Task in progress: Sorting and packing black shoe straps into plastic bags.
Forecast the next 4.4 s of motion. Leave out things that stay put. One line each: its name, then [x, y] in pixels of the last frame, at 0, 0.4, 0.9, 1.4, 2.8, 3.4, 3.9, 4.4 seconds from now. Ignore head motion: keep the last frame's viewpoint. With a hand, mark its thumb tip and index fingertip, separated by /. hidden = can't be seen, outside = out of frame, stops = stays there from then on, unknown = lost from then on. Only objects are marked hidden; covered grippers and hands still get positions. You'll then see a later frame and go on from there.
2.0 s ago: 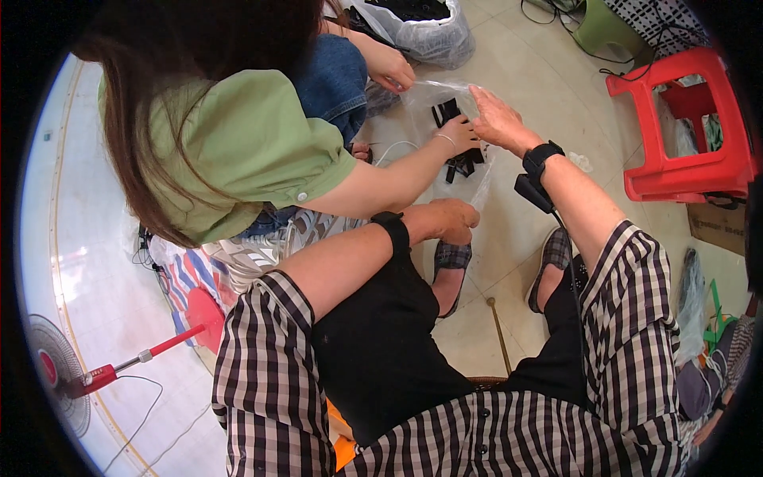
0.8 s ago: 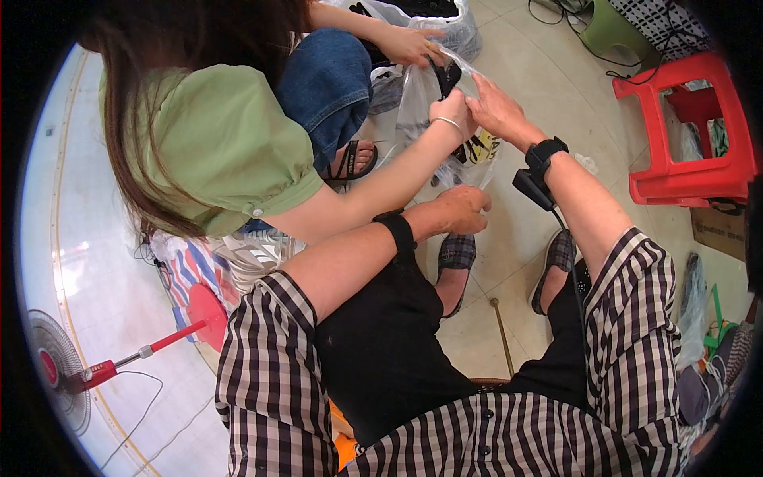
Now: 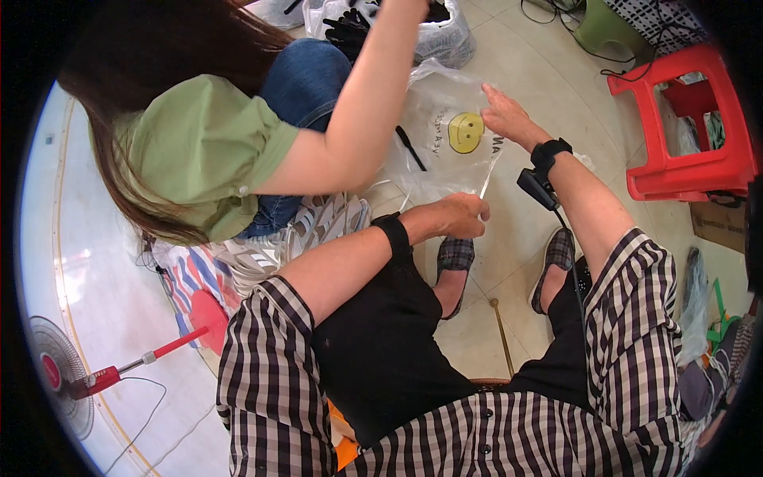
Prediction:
clear plastic bag with yellow smiley: [451, 134] [449, 139] [474, 143] [487, 182] [599, 186] [593, 141] [494, 115] [483, 206]
single black shoe strap: [410, 148] [410, 148] [440, 170] [448, 167] hidden hidden [593, 153] [604, 133]
left hand: [475, 230]/[481, 219] [477, 239]/[479, 232] [476, 266]/[481, 257] [488, 283]/[496, 277] [567, 234]/[572, 213] [521, 169]/[522, 144] [438, 137]/[433, 132] [446, 126]/[444, 114]
right hand: [486, 110]/[486, 85] [490, 119]/[485, 99] [450, 175]/[451, 174] [446, 199]/[449, 200] [525, 178]/[517, 149] [555, 157]/[539, 155] [585, 144]/[570, 158] [597, 176]/[570, 184]

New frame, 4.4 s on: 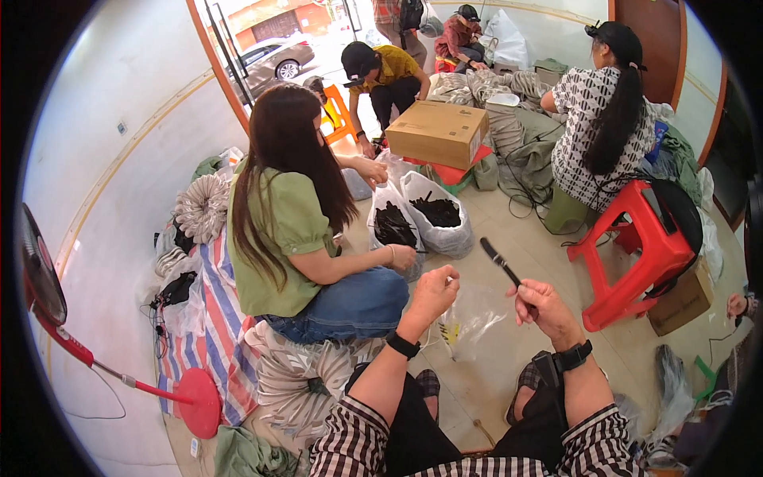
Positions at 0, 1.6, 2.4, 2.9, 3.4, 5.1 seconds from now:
clear plastic bag with yellow smiley: [471, 324] [486, 351] [487, 360] [478, 354] [502, 332] [492, 363]
left hand: [455, 284]/[455, 279] [473, 328]/[475, 322] [480, 331]/[481, 326] [486, 306]/[489, 300] [481, 302]/[486, 290] [492, 356]/[499, 350]
right hand: [518, 293]/[508, 299] [488, 290]/[478, 285] [492, 303]/[483, 304] [499, 299]/[492, 297] [488, 312]/[481, 310] [533, 300]/[528, 299]

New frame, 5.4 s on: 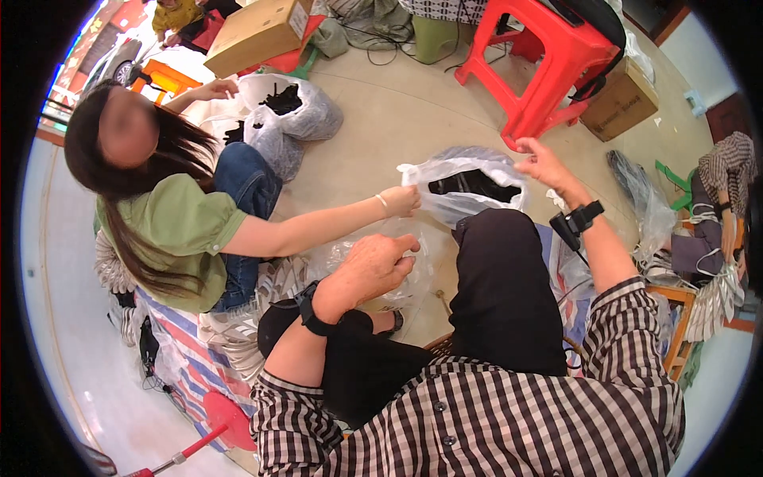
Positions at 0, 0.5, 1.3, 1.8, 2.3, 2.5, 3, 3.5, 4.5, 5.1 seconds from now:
clear plastic bag with yellow smiley: [387, 274] [392, 248] [398, 243] [396, 225] [416, 249] [413, 249] [422, 218] [429, 192] [429, 207] [416, 219]
white plastic bag of black straps: [467, 185] [467, 185] [475, 175] [522, 175] [570, 224] [569, 225] [559, 230] [544, 228] [542, 231] [516, 219]
large clear bag of bundled straps: [640, 203] [640, 203] [640, 203] [640, 203] [640, 203] [640, 203] [640, 203] [640, 203] [546, 142] [377, 142]
left hand: [408, 259]/[414, 248] [422, 274]/[427, 263] [412, 170]/[406, 172] [423, 159]/[422, 158] [484, 178]/[489, 184] [488, 181]/[489, 188] [481, 193]/[477, 195] [474, 205]/[470, 204] [476, 230]/[472, 230] [477, 224]/[475, 224]
right hand: [517, 164]/[518, 143] [484, 200]/[492, 172] [497, 190]/[496, 197] [591, 152]/[589, 161] [629, 234]/[624, 240] [625, 241]/[619, 249] [616, 252]/[620, 243] [538, 244]/[535, 239] [545, 114]/[543, 115] [394, 106]/[391, 104]

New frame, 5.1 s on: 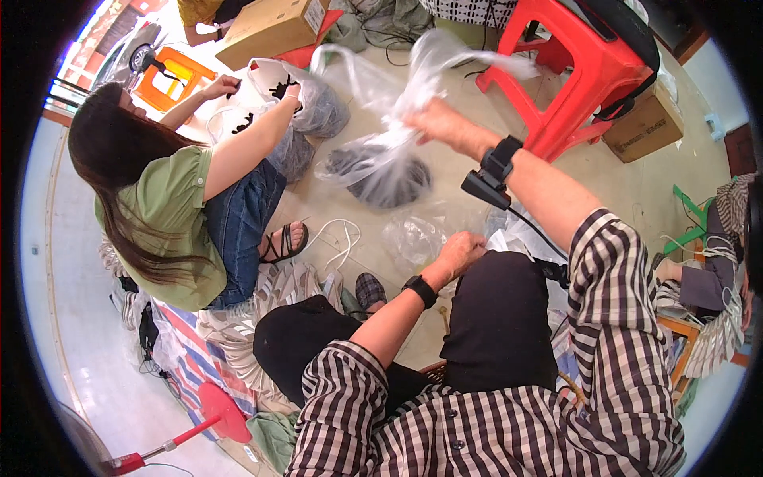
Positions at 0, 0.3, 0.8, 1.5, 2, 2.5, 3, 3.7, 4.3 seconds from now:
clear plastic bag with yellow smiley: [420, 238] [417, 236] [410, 236] [385, 245] [370, 251] [345, 243] [340, 242] [341, 246] [341, 251]
white plastic bag of black straps: [525, 244] [528, 252] [540, 251] [545, 256] stops
large clear bag of bundled straps: [384, 155] [348, 162] stops
left hand: [483, 249]/[480, 248] [484, 243]/[482, 240] [474, 240]/[470, 240] [427, 224]/[427, 222] [342, 198]/[345, 194] [304, 253]/[306, 245] [281, 304]/[289, 293] [293, 311]/[288, 296] [285, 316]/[287, 308]
right hand: [402, 118]/[400, 116] [464, 148]/[455, 149] [530, 278]/[527, 271] [639, 281]/[636, 274] [594, 312]/[595, 308] [608, 315]/[612, 310] [601, 309]/[609, 303] [584, 304]/[590, 301] [597, 303]/[603, 300]

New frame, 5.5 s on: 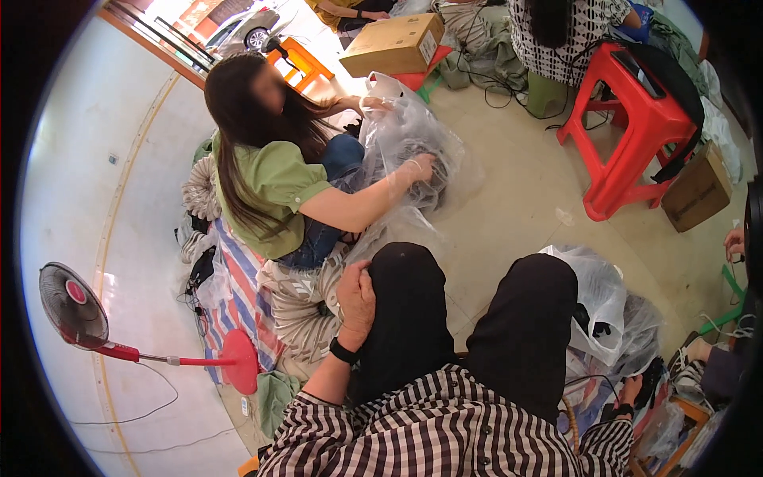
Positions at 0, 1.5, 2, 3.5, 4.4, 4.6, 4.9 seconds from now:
clear plastic bag with yellow smiley: [399, 236] [446, 207] [512, 232] [547, 221] [543, 226] [548, 229] [550, 232]
white plastic bag of black straps: [590, 301] [603, 293] [602, 289] [591, 282] [593, 274] [594, 275] [588, 282]
bunch of black shoe straps: hidden [613, 291] [613, 291] [567, 297] [571, 314] [573, 310] [574, 301]
left hand: [362, 270]/[367, 262] [522, 236]/[518, 222] [554, 262]/[543, 247] [559, 259]/[563, 258] [548, 260]/[552, 260] [544, 254]/[547, 253] [544, 244]/[547, 243]
right hand: [628, 373]/[632, 372] [660, 266]/[655, 261] [651, 268]/[646, 262] [551, 309]/[566, 293] [557, 306]/[560, 305] [568, 300]/[567, 302] [576, 307]/[585, 295]

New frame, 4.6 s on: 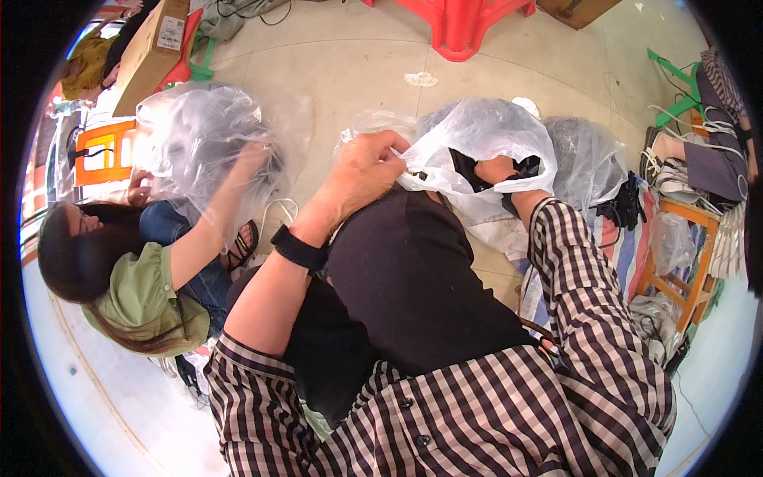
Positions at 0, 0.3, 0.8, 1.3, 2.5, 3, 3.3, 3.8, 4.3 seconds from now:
clear plastic bag with yellow smiley: [381, 129] [382, 136] [357, 149] [324, 168] [341, 169] [331, 137] [340, 146] [351, 157] [381, 149]
white plastic bag of black straps: [483, 157] [485, 154] [493, 176] stops
bunch of black shoe straps: [491, 171] [485, 163] [497, 160] [503, 161] [542, 157] [553, 147] [546, 144] [543, 148] [550, 150]
left hand: [395, 165]/[401, 158] [383, 159]/[389, 150] [313, 181]/[327, 156] [262, 215]/[273, 186] [309, 190]/[311, 202] [311, 144]/[327, 155] [309, 154]/[313, 143] [268, 153]/[289, 128] [380, 68]/[417, 46]
right hand: [478, 164]/[478, 164] [491, 168]/[494, 147] [509, 185]/[513, 154] [521, 196]/[527, 158] [540, 194]/[547, 164] [545, 179]/[551, 156] [546, 178]/[550, 154] [542, 180]/[547, 157] [546, 185]/[553, 152]

